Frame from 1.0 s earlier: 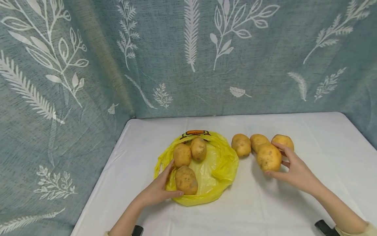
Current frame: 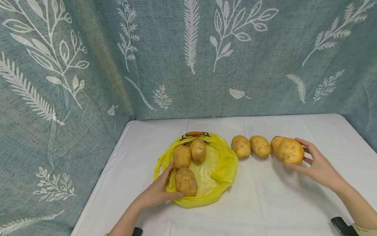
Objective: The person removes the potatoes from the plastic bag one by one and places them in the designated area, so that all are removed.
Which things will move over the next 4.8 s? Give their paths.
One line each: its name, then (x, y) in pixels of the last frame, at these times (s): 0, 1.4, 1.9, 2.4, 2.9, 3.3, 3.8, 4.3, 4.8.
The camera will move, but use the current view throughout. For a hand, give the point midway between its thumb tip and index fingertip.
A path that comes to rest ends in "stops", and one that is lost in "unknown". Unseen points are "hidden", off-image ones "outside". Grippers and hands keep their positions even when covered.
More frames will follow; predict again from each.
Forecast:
round yellow potato: (291, 152) (307, 152) stops
right hand: (281, 150) (296, 148) (295, 148) (294, 149) (294, 146) (290, 140) (275, 138) (254, 142) (234, 144)

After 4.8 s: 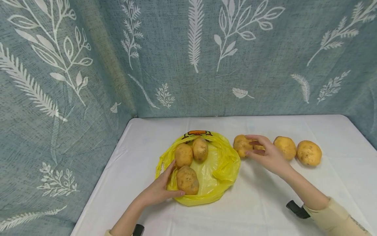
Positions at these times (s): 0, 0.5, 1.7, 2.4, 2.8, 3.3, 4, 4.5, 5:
oval yellow potato: (200, 149) (200, 149) (200, 149) (200, 149) (200, 148) (203, 150) (211, 152) (223, 154) (237, 156)
right hand: (236, 143) (217, 145) (197, 146) (194, 146) (194, 146) (197, 147) (205, 151) (217, 152) (231, 154)

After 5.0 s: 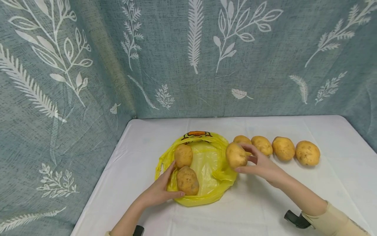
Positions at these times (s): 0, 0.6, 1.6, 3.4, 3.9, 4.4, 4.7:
oval yellow potato: (236, 156) (248, 161) (251, 171) stops
right hand: (230, 154) (240, 159) (242, 169) (237, 166) (226, 163) (211, 164) (203, 165)

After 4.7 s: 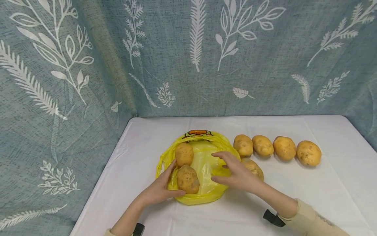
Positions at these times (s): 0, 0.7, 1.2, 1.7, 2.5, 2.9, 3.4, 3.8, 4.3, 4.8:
large spotted potato: (188, 180) (188, 180) (188, 180) (187, 179) (190, 179) (194, 178) (202, 176) (208, 175) (220, 174) (232, 171)
right hand: (204, 164) (188, 169) (182, 175) (180, 177) (183, 174) (187, 174) (195, 172) (202, 171) (213, 170) (225, 169)

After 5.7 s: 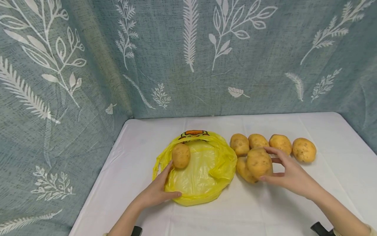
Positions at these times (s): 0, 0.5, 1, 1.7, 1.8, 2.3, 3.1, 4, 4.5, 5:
large spotted potato: (259, 164) (270, 165) (273, 168) (271, 170) stops
right hand: (252, 160) (262, 161) (265, 165) (262, 166) (262, 166) (261, 167) (261, 158) (233, 151) (217, 151) (204, 150)

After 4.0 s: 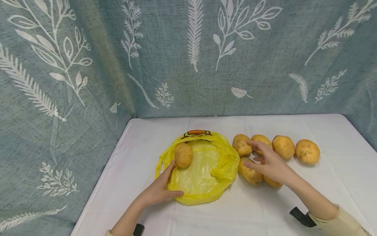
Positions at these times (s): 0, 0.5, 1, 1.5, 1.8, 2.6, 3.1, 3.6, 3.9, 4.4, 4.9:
smooth golden potato: (183, 155) (183, 155) (183, 155) (183, 155) (183, 155) (184, 155) (183, 155) (185, 154) (189, 155) (194, 157) (205, 157)
right hand: (236, 151) (220, 151) (207, 150) (194, 149) (187, 151) (178, 151) (175, 152) (178, 151) (181, 152) (187, 153) (197, 153)

